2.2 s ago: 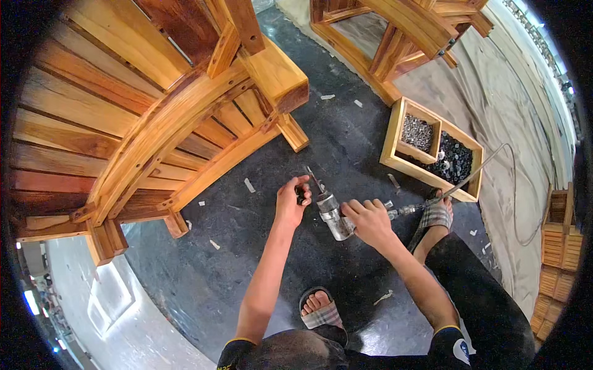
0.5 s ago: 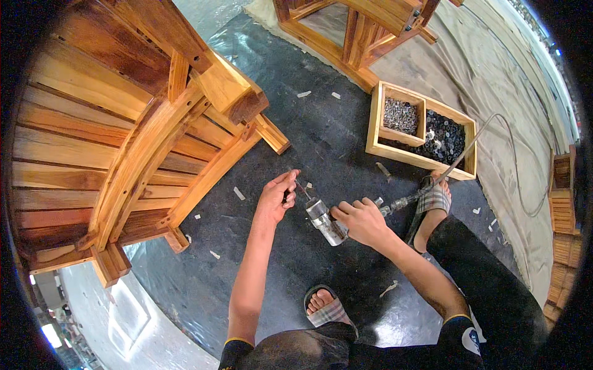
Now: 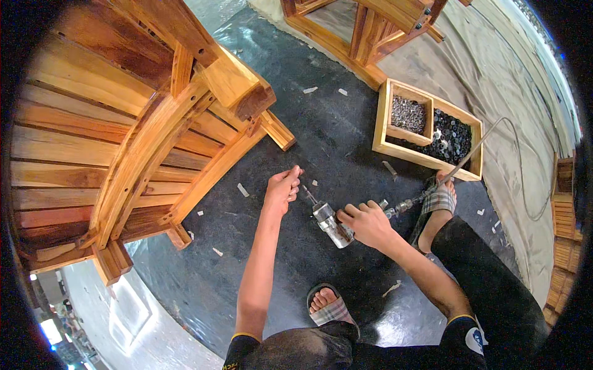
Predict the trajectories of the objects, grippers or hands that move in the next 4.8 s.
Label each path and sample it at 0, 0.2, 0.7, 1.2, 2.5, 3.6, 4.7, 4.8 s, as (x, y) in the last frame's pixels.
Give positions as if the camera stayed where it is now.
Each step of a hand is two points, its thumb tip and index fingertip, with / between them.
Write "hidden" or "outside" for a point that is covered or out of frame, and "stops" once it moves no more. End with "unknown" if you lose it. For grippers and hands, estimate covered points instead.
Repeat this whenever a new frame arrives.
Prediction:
silver pneumatic screwdriver: (332, 225) (332, 223) (332, 220) (329, 203) (327, 185) (326, 164) stops
black plastic foot with screw: hidden hidden hidden hidden (294, 146) (289, 132) stops
left hand: (297, 167)/(302, 174) (301, 170)/(303, 177) (307, 170)/(309, 176) (304, 157)/(305, 164) (342, 210)/(328, 221) (345, 183)/(327, 193) stops
right hand: (352, 223)/(343, 215) (351, 222)/(343, 213) (351, 219)/(345, 211) (348, 200)/(341, 195) (348, 183)/(339, 176) (340, 158)/(336, 155) (346, 160)/(336, 153) (346, 160)/(336, 153)

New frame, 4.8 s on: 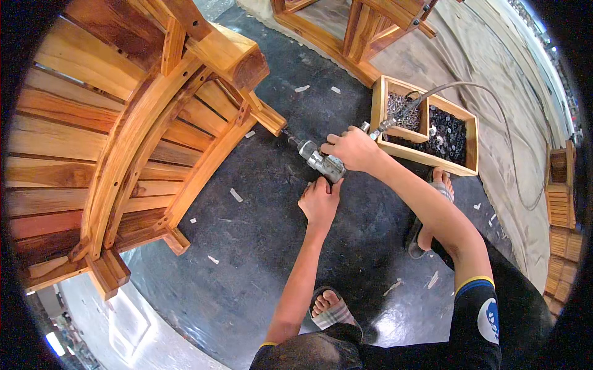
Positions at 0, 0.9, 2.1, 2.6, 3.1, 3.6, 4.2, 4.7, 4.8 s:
silver pneumatic screwdriver: (322, 161) (319, 162) (316, 214) (214, 244) (172, 258) (266, 207) (344, 178) (336, 183) (335, 183)
handful of black plastic feet and screws: hidden hidden hidden hidden hidden hidden (205, 179) (185, 156) (186, 157)
left hand: (341, 179)/(326, 192) (339, 180)/(325, 192) (252, 218)/(265, 214) (145, 244)/(161, 243) (82, 269)/(102, 265) (87, 158)/(127, 165) (189, 145)/(206, 135) (166, 99)/(200, 102) (170, 99)/(206, 105)
right hand: (342, 157)/(331, 151) (341, 159)/(329, 151) (325, 239)/(317, 208) (227, 274)/(218, 249) (192, 296)/(188, 249) (256, 257)/(250, 234) (315, 220)/(312, 195) stops

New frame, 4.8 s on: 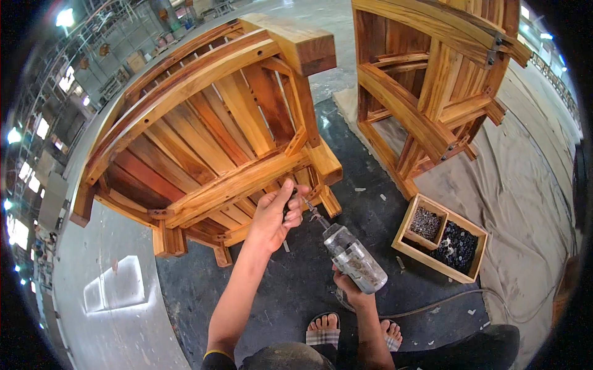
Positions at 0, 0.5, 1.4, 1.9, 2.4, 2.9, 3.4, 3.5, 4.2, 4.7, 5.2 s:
silver pneumatic screwdriver: (355, 259) (351, 260) (346, 255) (348, 247) (350, 238) (350, 237) (349, 237) (352, 236) (351, 233) stops
handful of black plastic feet and screws: (285, 211) hidden hidden hidden (320, 209) (320, 210) (297, 254) (295, 268) (301, 285) stops
black plastic foot with screw: hidden hidden hidden hidden (329, 184) (328, 184) (342, 186) (343, 186) (339, 182) stops
left hand: (290, 181)/(304, 191) (303, 188)/(312, 200) (322, 188)/(326, 200) (332, 185)/(334, 196) (330, 185)/(337, 185) (328, 186)/(335, 184) (302, 239)/(309, 234) (300, 255)/(307, 249) (308, 278)/(312, 266) (306, 281)/(312, 270) (306, 272)/(311, 274)
right hand: (334, 277)/(339, 263) (333, 277)/(339, 266) (332, 273)/(338, 260) (336, 261)/(345, 248) (339, 250)/(350, 233) (340, 252)/(348, 235) (338, 251)/(347, 233) (341, 250)/(347, 236) (339, 248)/(347, 230) stops

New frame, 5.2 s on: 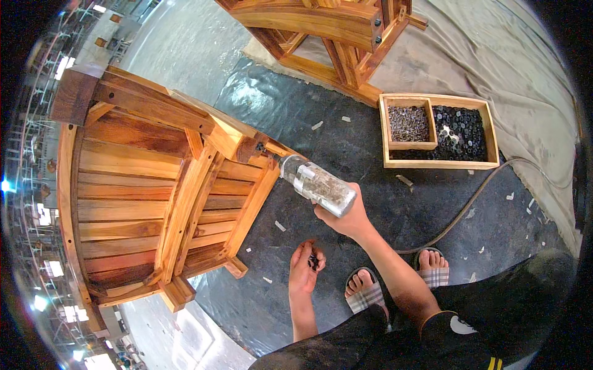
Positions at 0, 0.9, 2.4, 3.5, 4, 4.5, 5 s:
silver pneumatic screwdriver: (319, 185) (317, 184) (337, 205) (350, 211) (348, 216) (345, 221) (335, 225)
handful of black plastic feet and screws: (313, 262) (304, 261) (266, 191) (263, 198) (265, 202) (254, 199) (254, 211)
black plastic foot with screw: hidden hidden hidden hidden hidden (246, 182) (256, 189)
left hand: (308, 244)/(314, 243) (295, 245)/(300, 247) (254, 167)/(269, 159) (243, 177)/(263, 176) (243, 180)/(263, 178) (231, 178)/(255, 169) (239, 181)/(256, 178)
right hand: (314, 211)/(311, 187) (313, 209)/(311, 185) (329, 233)/(328, 206) (339, 239)/(338, 221) (336, 243)/(334, 229) (335, 247)/(331, 230) (329, 251)/(325, 229)

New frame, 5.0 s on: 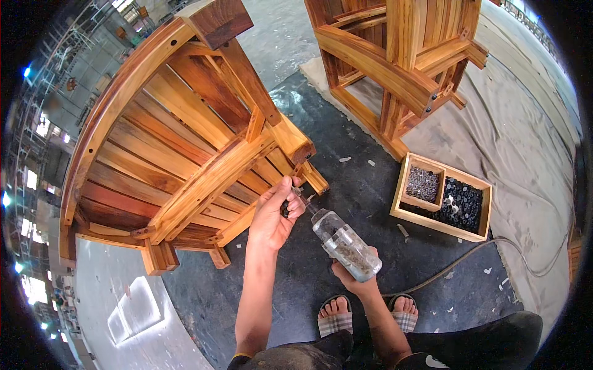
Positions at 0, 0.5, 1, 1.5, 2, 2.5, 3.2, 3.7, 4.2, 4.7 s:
silver pneumatic screwdriver: (346, 244) (347, 236) (347, 220) (347, 220) (347, 220) (347, 215) (347, 211) (348, 209) (310, 264) (326, 265)
handful of black plastic feet and screws: (284, 208) (300, 200) hidden hidden hidden hidden hidden hidden (251, 267) hidden
black plastic foot with screw: (295, 190) (300, 175) (305, 160) (305, 159) (307, 161) (305, 158) stops
left hand: (284, 177)/(297, 181) (302, 170)/(312, 174) (301, 162)/(315, 162) (303, 161)/(316, 161) (259, 133)/(252, 121) (257, 133)/(248, 118) (258, 136)/(248, 119) (255, 147)/(245, 131) (237, 249)/(248, 249) (230, 204)/(246, 218)
right hand: (332, 266)/(337, 245) (334, 256)/(341, 232) (334, 241)/(341, 214) (334, 240)/(342, 213) (333, 240)/(340, 214) (334, 237)/(340, 212) (334, 232)/(335, 217) (334, 230)/(337, 214) (307, 281)/(307, 262) (315, 285)/(314, 266)

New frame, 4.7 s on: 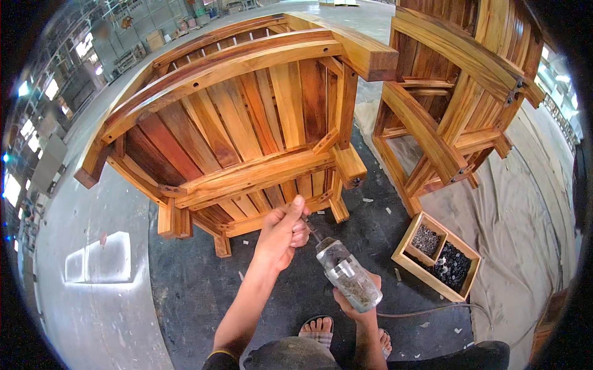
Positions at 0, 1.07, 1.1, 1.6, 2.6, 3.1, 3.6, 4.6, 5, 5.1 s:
silver pneumatic screwdriver: (348, 275) (362, 279) (363, 279) (357, 277) (435, 184) (443, 168) (445, 167) (457, 160) (452, 156) (451, 155)
black plastic foot with screw: hidden hidden hidden hidden (392, 85) (387, 76) (385, 76) (391, 75) stops
left hand: (294, 196)/(301, 214) (301, 198)/(314, 208) (302, 193)/(316, 204) (315, 187)/(325, 202) (386, 82)/(407, 85) (382, 85)/(398, 84) (342, 78)/(330, 67) (337, 77)/(328, 66) (331, 77)/(324, 63) (328, 77)/(324, 63)
right hand: (332, 291)/(338, 273) (339, 286)/(352, 275) (338, 286)/(352, 275) (341, 284)/(350, 271) (408, 212)/(424, 188) (420, 196)/(431, 184) (423, 194)/(432, 181) (430, 191)/(436, 170) (430, 188)/(435, 166) (429, 186)/(434, 164)

